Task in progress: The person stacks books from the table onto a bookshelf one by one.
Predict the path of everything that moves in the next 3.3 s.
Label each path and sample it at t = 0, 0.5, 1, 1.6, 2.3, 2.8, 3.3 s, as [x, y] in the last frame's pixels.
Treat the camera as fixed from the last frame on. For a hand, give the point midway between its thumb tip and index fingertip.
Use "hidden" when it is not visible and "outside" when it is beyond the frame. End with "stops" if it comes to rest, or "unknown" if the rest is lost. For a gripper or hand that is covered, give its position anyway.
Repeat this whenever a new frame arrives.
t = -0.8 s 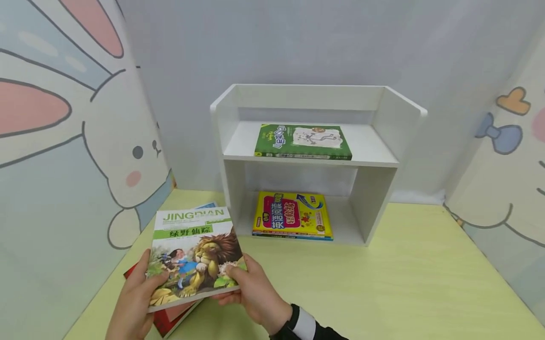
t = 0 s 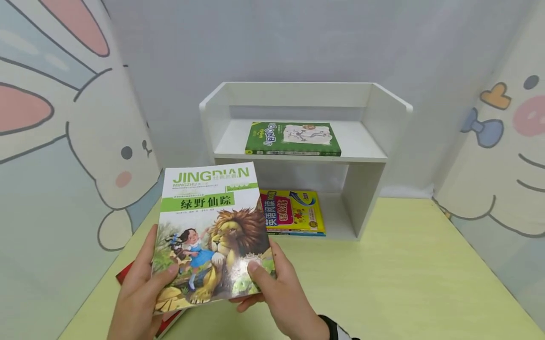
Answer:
white and green book with a lion cover: [213, 232] [257, 191] [295, 164] [301, 152] [303, 145] [303, 143] [306, 142]
left hand: [170, 238] [217, 193] [257, 164] [270, 152] [271, 140] [259, 125] [266, 113]
right hand: [258, 241] [303, 210] [331, 182] [334, 168] [344, 158] [311, 203] [277, 217]

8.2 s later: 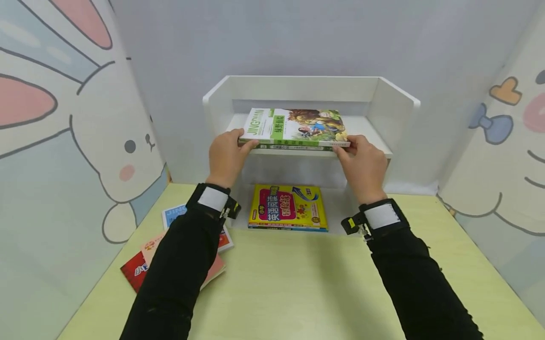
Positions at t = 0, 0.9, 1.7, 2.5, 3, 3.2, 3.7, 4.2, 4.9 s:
pink illustrated book: [213, 268] [213, 268] [213, 268] [186, 265] [201, 268] [210, 268] [242, 261] [281, 240] [289, 228]
left hand: [257, 137] [212, 199] [145, 270] [151, 272] [173, 270] [184, 269] [219, 254] [260, 232] [269, 224]
right hand: [346, 143] [311, 188] [234, 253] [225, 261] [226, 269] [231, 266] [265, 261] [303, 246] [311, 236]

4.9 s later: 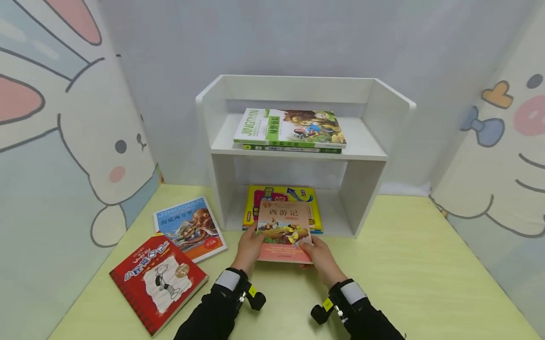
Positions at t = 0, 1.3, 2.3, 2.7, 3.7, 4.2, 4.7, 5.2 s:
pink illustrated book: [284, 230] [286, 220] [286, 220] [287, 221] [285, 220] [285, 217] [285, 212] [283, 210]
left hand: [264, 226] [268, 223] [277, 193] [278, 194] [264, 202] [257, 208] [253, 213] [259, 225]
right hand: [306, 238] [318, 245] [289, 254] [291, 254] [304, 249] [310, 245] [315, 238] [314, 232]

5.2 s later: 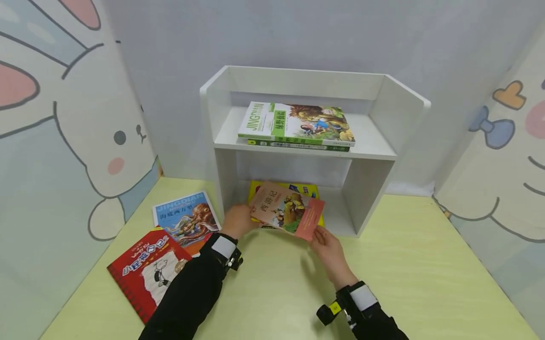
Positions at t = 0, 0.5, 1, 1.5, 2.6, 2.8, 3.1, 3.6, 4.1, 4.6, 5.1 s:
red Diary of a Wimpy Kid book: [155, 272] [155, 272] [155, 272] [155, 272] [155, 272] [155, 272] [155, 272] [155, 272] [155, 272] [159, 278] [166, 272]
left hand: [261, 223] [262, 221] [262, 224] [264, 224] [263, 221] [261, 220] [260, 222] [237, 229] [158, 258] [129, 281] [139, 278]
right hand: [317, 232] [314, 230] [315, 224] [313, 221] [314, 219] [315, 218] [314, 216] [303, 222] [252, 252] [228, 254] [215, 257]

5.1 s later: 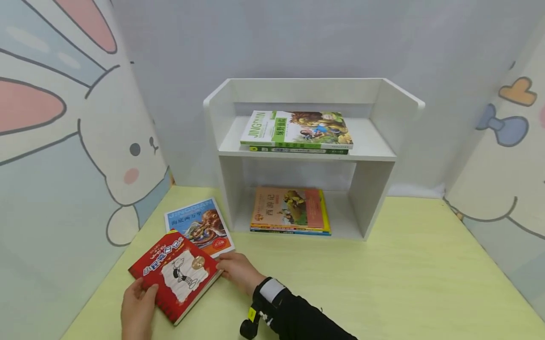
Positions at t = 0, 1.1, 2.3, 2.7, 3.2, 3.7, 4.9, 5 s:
red Diary of a Wimpy Kid book: [176, 274] [204, 274] [234, 268] [246, 264] [258, 262] [268, 255] [282, 216] [282, 216]
left hand: [151, 280] [187, 270] [217, 259] [230, 254] [242, 251] [255, 245] [259, 208] [258, 206]
right hand: [222, 260] [224, 271] [255, 271] [267, 269] [277, 267] [288, 263] [302, 229] [303, 229]

